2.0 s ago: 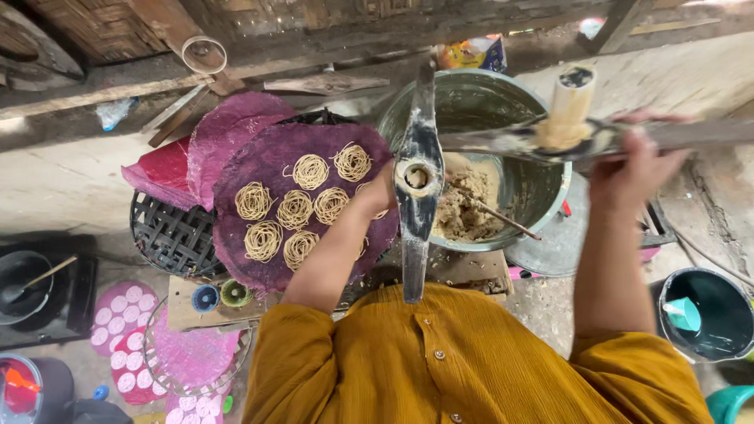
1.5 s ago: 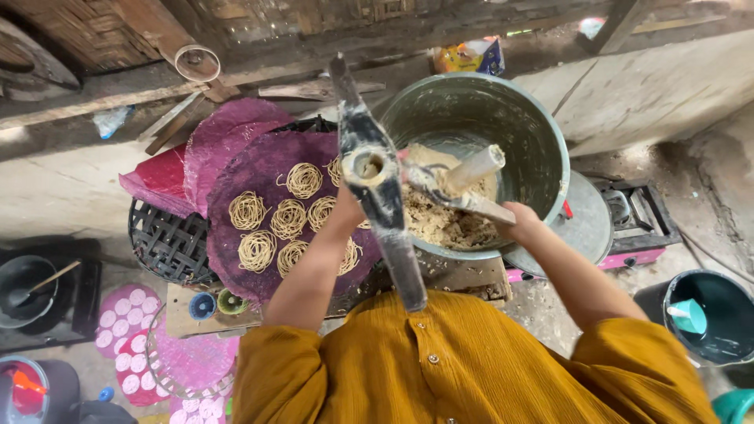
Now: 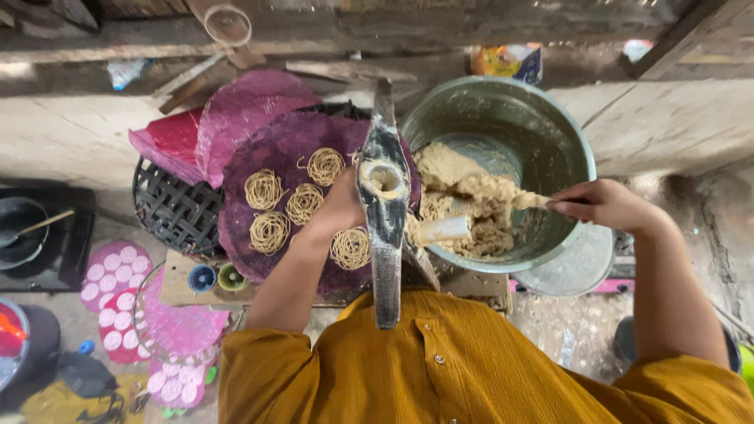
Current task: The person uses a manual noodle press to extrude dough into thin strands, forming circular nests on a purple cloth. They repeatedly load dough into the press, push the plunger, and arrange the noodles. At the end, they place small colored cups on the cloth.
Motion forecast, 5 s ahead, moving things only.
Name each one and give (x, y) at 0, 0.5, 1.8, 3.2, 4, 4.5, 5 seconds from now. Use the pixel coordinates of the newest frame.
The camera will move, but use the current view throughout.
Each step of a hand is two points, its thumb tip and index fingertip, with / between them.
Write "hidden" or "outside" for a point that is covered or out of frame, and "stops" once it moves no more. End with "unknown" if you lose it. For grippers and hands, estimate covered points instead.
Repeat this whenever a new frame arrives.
black two-handled noodle press barrel: (383, 180) (436, 178) (431, 156) (429, 158) (443, 157) (442, 152) (344, 129)
wooden two-handled press plunger: (422, 232) (459, 232) (460, 218) (461, 218) (477, 215) (473, 218) (425, 206)
wooden-handled dough spatula: (536, 201) (540, 171) (511, 201) (560, 156) (513, 177) (509, 183) hidden
left hand: (394, 205)/(394, 175) (432, 189)/(428, 184) (437, 155)/(430, 145) (427, 164)/(422, 161) (440, 161)/(432, 149) (440, 165)/(438, 156) (381, 158)/(385, 133)
right hand: (557, 210)/(551, 202) (545, 188)/(540, 166) (505, 208)/(519, 197) (549, 169)/(539, 148) (514, 182)/(513, 170) (502, 188)/(505, 173) (496, 207)/(498, 179)

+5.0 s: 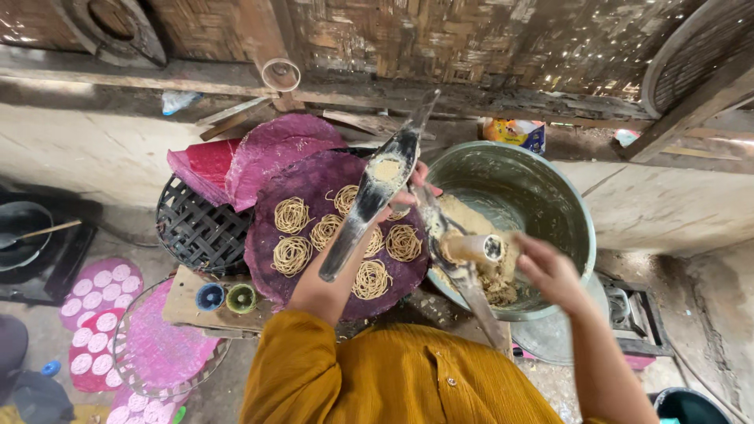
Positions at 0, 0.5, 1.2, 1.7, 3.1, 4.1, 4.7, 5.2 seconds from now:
black two-handled noodle press barrel: (386, 171) (382, 216) (332, 168) (286, 160) (286, 155) (308, 142) (245, 159) (252, 157)
wooden two-handled press plunger: (454, 247) (463, 207) (350, 146) (316, 118) (304, 138) (318, 115) (203, 139) (210, 135)
left hand: (417, 200)/(423, 179) (401, 234)/(402, 205) (349, 191)/(350, 162) (225, 93)/(214, 13) (164, 79)/(193, 83) (308, 152)/(301, 128) (203, 112)/(191, 95) (235, 111)/(241, 104)
right hand: (516, 257)/(515, 233) (460, 232)/(479, 166) (388, 208)/(370, 174) (383, 149)/(344, 181) (370, 179)/(366, 177) (349, 162)/(343, 163) (284, 177)/(275, 157) (295, 189)/(283, 181)

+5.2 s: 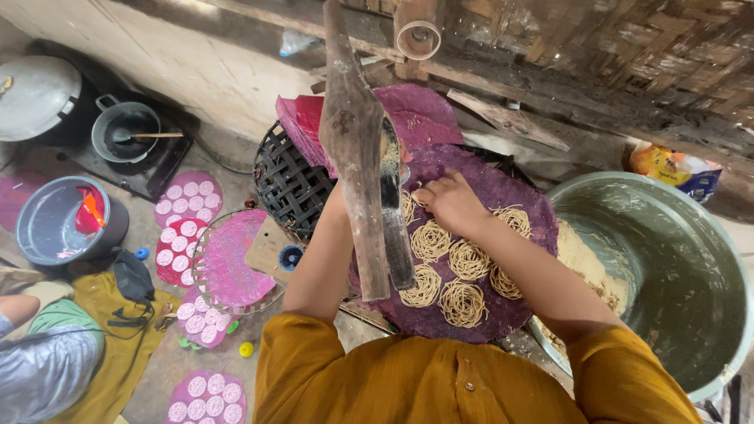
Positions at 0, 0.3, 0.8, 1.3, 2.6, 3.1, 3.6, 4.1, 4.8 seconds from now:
black two-handled noodle press barrel: (390, 165) (406, 167) (426, 163) (459, 181) (442, 166) (446, 167) (554, 176) (688, 303) (649, 310)
wooden two-handled press plunger: (352, 130) (369, 131) (448, 141) (496, 159) (458, 144) (474, 166) (591, 164) (710, 297) (663, 314)
small raw noodle nest: (418, 199) (484, 181) hidden hidden hidden hidden hidden hidden hidden
left hand: (387, 108)/(394, 98) (404, 150)/(411, 147) (450, 168)/(451, 151) (360, 34)/(421, 15) (316, 31)/(356, 46) (356, 55)/(390, 70) (328, 68)/(352, 65) (336, 145)/(337, 143) (296, 138)/(295, 139)
right hand: (420, 204)/(408, 191) (487, 183)/(485, 167) (559, 281)/(556, 243) (551, 211)/(506, 227) (504, 193)/(505, 200) (515, 209)/(512, 212) (621, 244)/(574, 242) (690, 327)/(655, 307) (468, 180)/(469, 181)

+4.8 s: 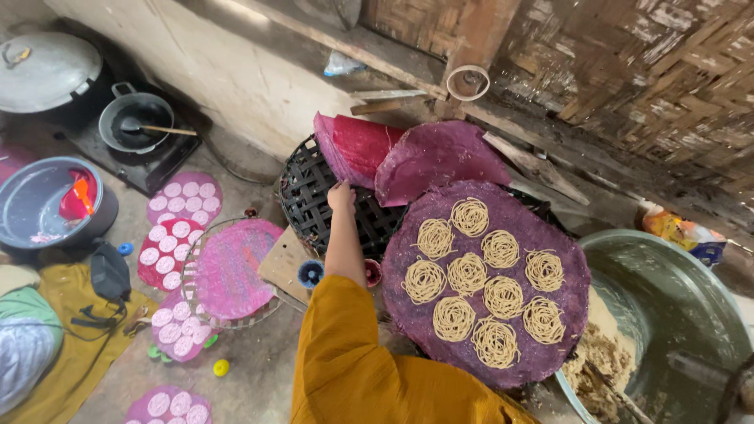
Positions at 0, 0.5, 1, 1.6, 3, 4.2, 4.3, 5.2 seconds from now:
black two-handled noodle press barrel: (730, 383) (716, 378) (721, 384) (726, 391) (731, 391) (556, 375) (543, 360) (548, 350)
wooden two-handled press plunger: (747, 389) (735, 385) (745, 395) (753, 405) outside (595, 371) (584, 363) (599, 371)
round pink mesh cloth: (336, 153) (331, 147) (334, 147) (344, 120) (524, 293) (502, 296) stops
left hand: (349, 158)/(345, 160) (345, 161)/(331, 166) (353, 132)/(353, 136) (404, 77)/(399, 79) (426, 274)/(410, 275) (483, 221)/(549, 217) (473, 220)/(531, 214) (470, 220)/(542, 213)
right hand: (534, 226)/(526, 226) (527, 230)/(524, 231) (588, 271)/(575, 268) outside outside (646, 421)/outside (632, 409)/outside outside/(632, 420)

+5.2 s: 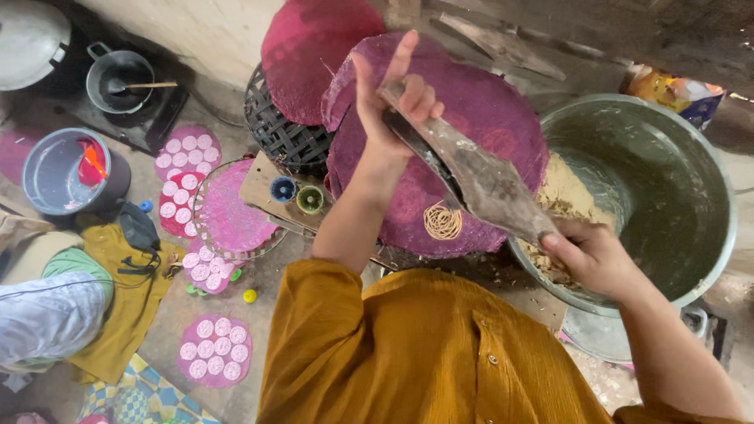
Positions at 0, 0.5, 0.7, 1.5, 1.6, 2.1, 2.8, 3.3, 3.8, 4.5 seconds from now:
black two-handled noodle press barrel: (448, 179) (455, 200) (461, 187) (632, 232) (636, 235) (568, 211) (524, 168) (522, 183) stops
wooden two-handled press plunger: (491, 188) (499, 213) (500, 200) (701, 210) (709, 253) outside (601, 245) (594, 245) (575, 237) (578, 238)
wooden-handled dough spatula: (652, 306) (652, 306) (652, 306) (652, 306) (652, 306) (652, 306) (673, 282) (641, 274) (629, 266) (622, 244)
left hand: (351, 62)/(413, 38) (387, 89)/(439, 79) (401, 71)/(456, 63) (611, 245)/(607, 229) (616, 254)/(606, 235) (588, 228)/(599, 216) (557, 206)/(570, 171) (550, 217)/(571, 176) (535, 215)/(554, 175) (539, 216)/(558, 174)
right hand: (549, 239)/(543, 239) (546, 257)/(540, 242) (542, 249)/(535, 235) (675, 221)/(719, 198) (671, 253)/(714, 231) outside (660, 278)/(661, 290) (621, 269)/(613, 269) (599, 261)/(596, 268) (593, 246)/(587, 235)

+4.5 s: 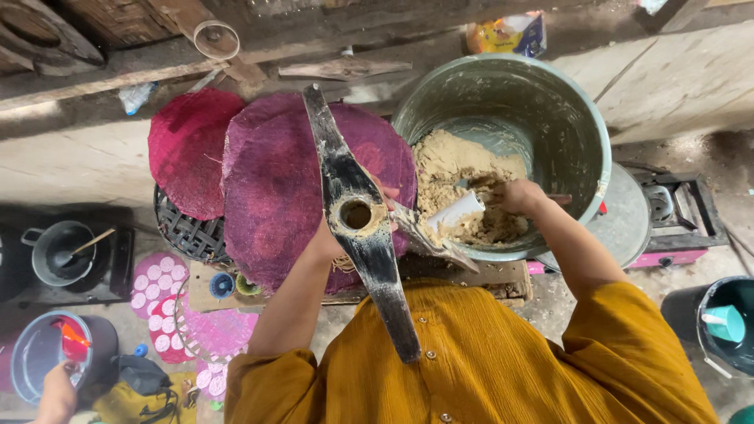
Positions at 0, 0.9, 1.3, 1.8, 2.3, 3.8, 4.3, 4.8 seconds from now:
black two-handled noodle press barrel: (356, 214) (357, 198) (439, 170) (426, 149) (445, 153) (425, 140) (293, 132) (227, 149)
wooden two-handled press plunger: (430, 232) (425, 225) (466, 213) (444, 204) (443, 208) (451, 204) (410, 194) (374, 178)
wooden-handled dough spatula: (512, 194) (539, 175) (552, 149) (548, 149) (548, 144) (513, 183) (496, 231) (496, 231)
left hand: (389, 229)/(382, 186) (385, 219)/(383, 189) (448, 186)/(442, 160) (433, 161)/(419, 139) (449, 165)/(439, 151) (437, 144)/(434, 131) (335, 152)/(334, 132) (277, 156)/(269, 134)
right hand: (497, 206)/(491, 196) (544, 185)/(540, 177) (554, 161)/(547, 132) (544, 141)/(523, 124) (527, 147)/(528, 132) (506, 178)/(515, 166) (485, 235)/(495, 207) (467, 247)/(468, 233)

